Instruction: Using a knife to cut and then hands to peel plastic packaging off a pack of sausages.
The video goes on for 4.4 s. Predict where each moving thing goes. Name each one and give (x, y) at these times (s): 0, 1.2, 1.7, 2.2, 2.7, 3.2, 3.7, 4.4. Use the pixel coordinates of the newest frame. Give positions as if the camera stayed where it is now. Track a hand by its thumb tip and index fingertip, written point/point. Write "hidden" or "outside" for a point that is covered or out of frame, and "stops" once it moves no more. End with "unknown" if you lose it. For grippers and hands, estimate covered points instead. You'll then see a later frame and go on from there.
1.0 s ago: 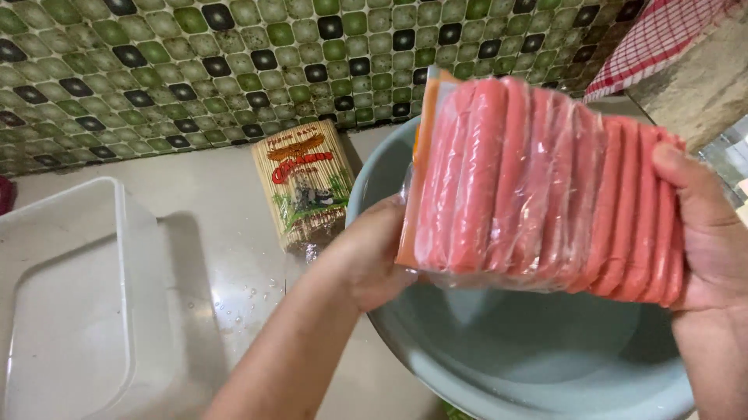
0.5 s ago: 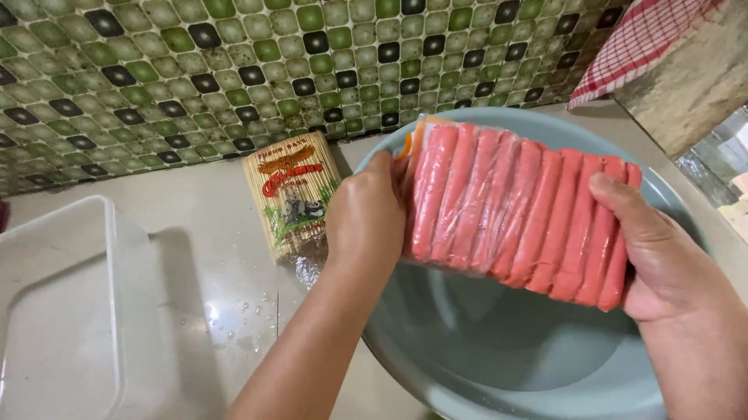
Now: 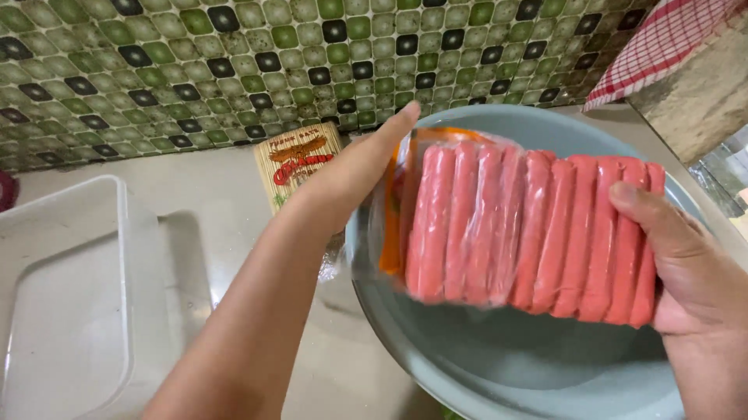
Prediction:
block of pink sausages: (535, 231) (526, 197) (519, 241) (501, 233) (506, 246) (509, 266) (509, 256) (533, 241)
clear plastic sausage wrapper with orange label: (442, 216) (411, 155) (401, 221) (399, 194) (367, 231) (371, 256) (381, 215) (383, 201)
left hand: (421, 111)/(431, 159) (256, 35)/(308, 101) (390, 193)/(405, 205) (348, 204)/(345, 195) (326, 244)/(389, 242) (386, 266)/(426, 236) (406, 190)/(415, 187) (378, 170)/(392, 160)
right hand: (615, 185)/(575, 175) (633, 155)/(575, 126) (611, 192)/(558, 178) (580, 199)/(551, 196) (597, 200)/(550, 186) (602, 205)/(532, 199) (597, 217)/(537, 192) (638, 202)/(577, 173)

